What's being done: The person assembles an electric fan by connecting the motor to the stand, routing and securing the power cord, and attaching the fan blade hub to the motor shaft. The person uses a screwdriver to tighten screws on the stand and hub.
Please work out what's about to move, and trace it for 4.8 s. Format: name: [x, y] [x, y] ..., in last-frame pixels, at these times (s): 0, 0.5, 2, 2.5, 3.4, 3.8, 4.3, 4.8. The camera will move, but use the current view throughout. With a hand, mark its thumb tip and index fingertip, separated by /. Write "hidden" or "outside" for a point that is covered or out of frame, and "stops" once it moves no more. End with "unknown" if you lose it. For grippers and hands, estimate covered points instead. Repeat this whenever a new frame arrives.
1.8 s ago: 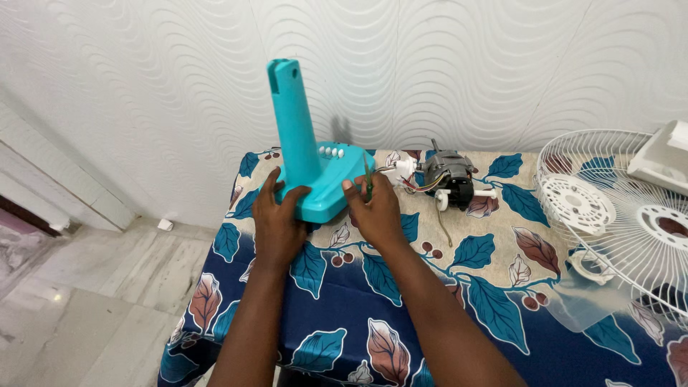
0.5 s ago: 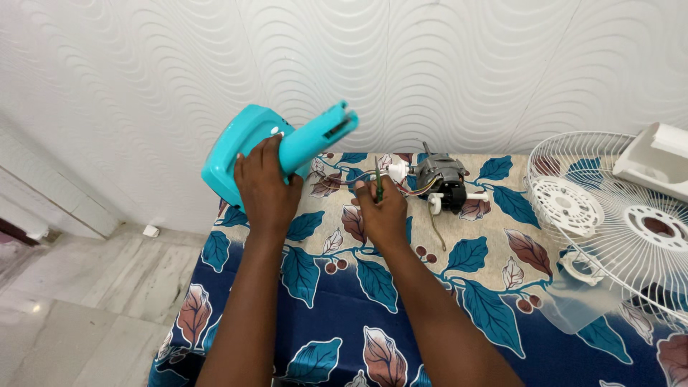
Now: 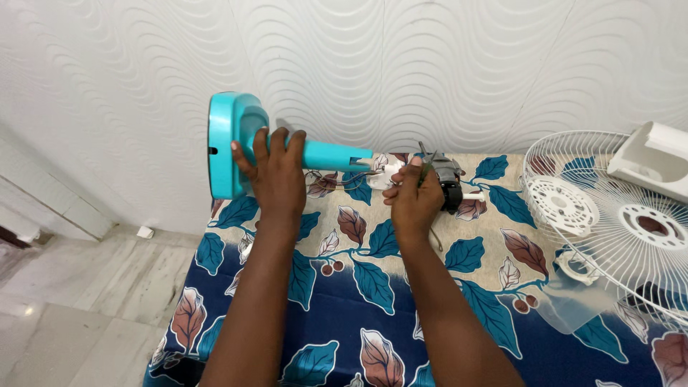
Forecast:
turquoise fan stand: [263, 148] [284, 152] [278, 182] [271, 182] [273, 178] stops
green screwdriver: [424, 172] [394, 175] [392, 186] [395, 187] [388, 184] [386, 185] [387, 187] [394, 184]
left hand: [291, 156]/[300, 134] [322, 175]/[324, 147] [317, 187]/[282, 201] [302, 175]/[293, 176] [305, 174]/[286, 171] stops
right hand: [416, 160]/[402, 171] [387, 181]/[396, 160] [381, 191]/[398, 184] [384, 197]/[400, 182] [381, 196]/[394, 177] [382, 198]/[394, 182] [382, 198]/[395, 173] [386, 194]/[396, 181]

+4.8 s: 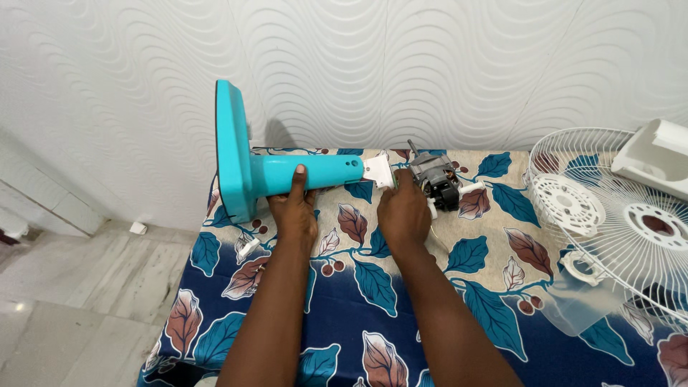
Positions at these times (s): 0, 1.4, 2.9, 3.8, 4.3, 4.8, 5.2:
green screwdriver: [393, 180] [409, 175] [391, 181] [417, 177] stops
left hand: [302, 170]/[278, 164] [307, 169]/[293, 162] [295, 168]/[285, 164] [310, 166]/[303, 157] [312, 171]/[304, 154] [318, 170]/[305, 158] [317, 162]/[309, 157]
right hand: [386, 189]/[396, 176] [395, 181]/[403, 178] [385, 186]/[394, 175] [395, 171]/[401, 159] [390, 172]/[396, 168] stops

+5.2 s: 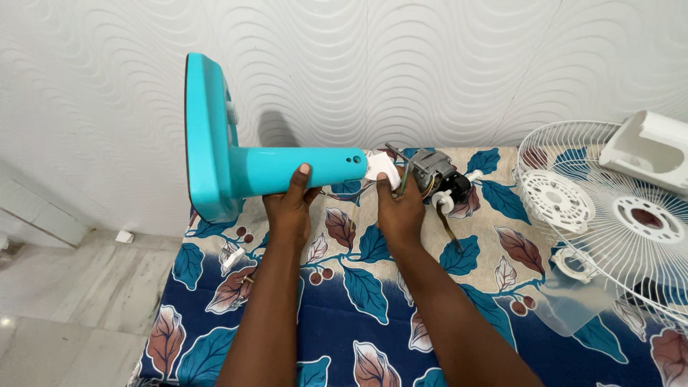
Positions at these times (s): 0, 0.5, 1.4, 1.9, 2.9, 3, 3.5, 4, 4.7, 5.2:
turquoise fan stand: [249, 167] [255, 168] [265, 167] [265, 169] [269, 166] stops
fan motor with white bracket: [435, 174] [435, 176] [440, 186] [439, 189] [439, 189] [438, 190] [442, 196] [439, 189] stops
green screwdriver: [404, 178] [405, 179] [405, 182] [404, 185] [404, 183] [403, 184] [403, 186] [391, 185] [343, 218] [339, 219]
left hand: [305, 166]/[296, 161] [307, 164]/[304, 165] [316, 172]/[307, 164] [317, 172]/[307, 163] [318, 171]/[304, 157] [318, 170]/[307, 158] [319, 169]/[310, 163] [316, 168]/[308, 160] [311, 170]/[300, 161] [312, 170]/[303, 168]
right hand: [380, 177]/[387, 169] [375, 179]/[384, 167] [372, 186]/[390, 173] [372, 187]/[391, 173] [370, 188]/[390, 174] [370, 188]/[391, 176] [374, 191]/[393, 178] [371, 191]/[394, 173] [338, 223]/[351, 221] [331, 219]/[338, 216]

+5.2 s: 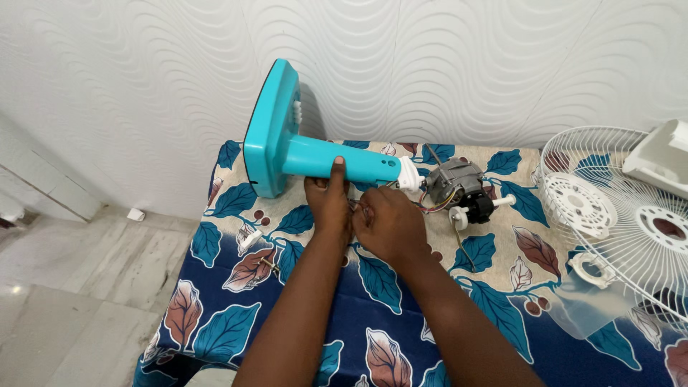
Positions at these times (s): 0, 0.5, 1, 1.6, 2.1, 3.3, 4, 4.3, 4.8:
green screwdriver: [362, 211] [379, 238] stops
metal bolt: [269, 263] [268, 263] [267, 263] [346, 172] [386, 168] [380, 170] stops
left hand: [339, 160]/[328, 158] [338, 163]/[334, 158] [339, 164]/[334, 160] [340, 168]/[331, 155] [346, 160]/[348, 166] [373, 173]/[375, 170] [374, 175]/[376, 171] [372, 174]/[374, 170] [371, 169]/[375, 185]
right hand: [358, 210]/[365, 208] [273, 264]/[268, 249] [282, 264]/[282, 259] [350, 183]/[344, 157] [388, 165]/[391, 154] [387, 164]/[382, 163] [388, 169]/[383, 161] [387, 168]/[380, 167] [384, 171]/[379, 166]

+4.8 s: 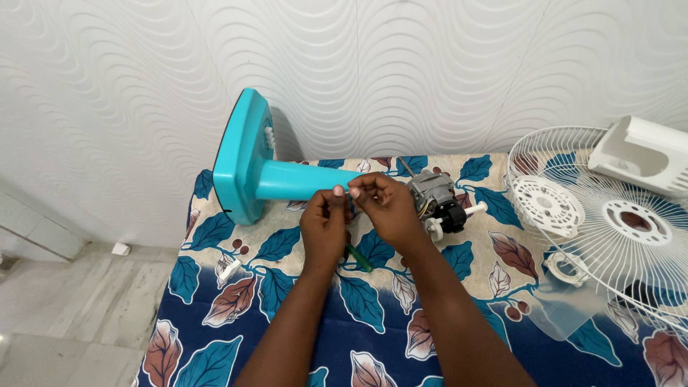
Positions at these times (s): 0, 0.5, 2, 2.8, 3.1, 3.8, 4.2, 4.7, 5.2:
metal bolt: [347, 191] [351, 190] [349, 193] [349, 192] [357, 186] [364, 179] stops
left hand: [340, 190]/[346, 205] [350, 197]/[342, 182] [335, 190]/[347, 209] [332, 187]/[345, 218] [325, 187]/[344, 208] [326, 207]/[331, 209] [339, 206]/[343, 203] [356, 192]/[355, 194] [357, 202]/[358, 200]
right hand: [353, 190]/[349, 186] [358, 184]/[356, 183] [355, 195]/[354, 182] [356, 194]/[356, 179] [364, 185]/[364, 172] [370, 184]/[366, 172] [368, 185]/[364, 175] stops

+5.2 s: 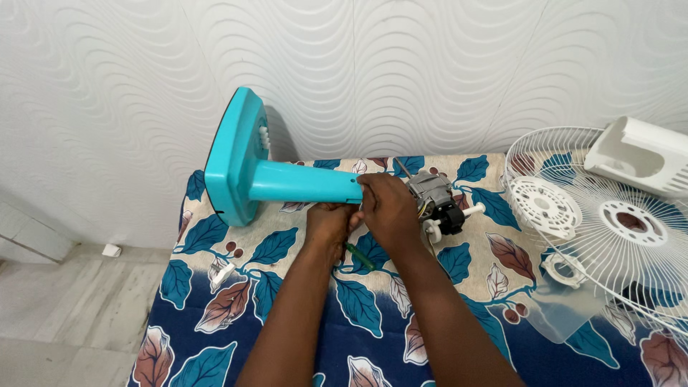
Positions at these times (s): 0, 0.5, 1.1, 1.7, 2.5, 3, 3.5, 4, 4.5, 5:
green screwdriver: [359, 255] [359, 255] [359, 255] [357, 247] [382, 148] [382, 150] [373, 155] [375, 156] [379, 157] [378, 162]
left hand: [355, 203]/[356, 201] [339, 189]/[349, 196] [341, 178]/[347, 192] [344, 180]/[350, 190] [354, 181]/[357, 191] stops
right hand: [365, 188]/[362, 179] [368, 188]/[364, 179] [366, 188]/[363, 179] [362, 264]/[374, 253] [380, 149]/[380, 138] [379, 153]/[376, 139] [363, 164]/[364, 130] [367, 161]/[366, 126] [364, 161]/[372, 125] [360, 165]/[367, 131]

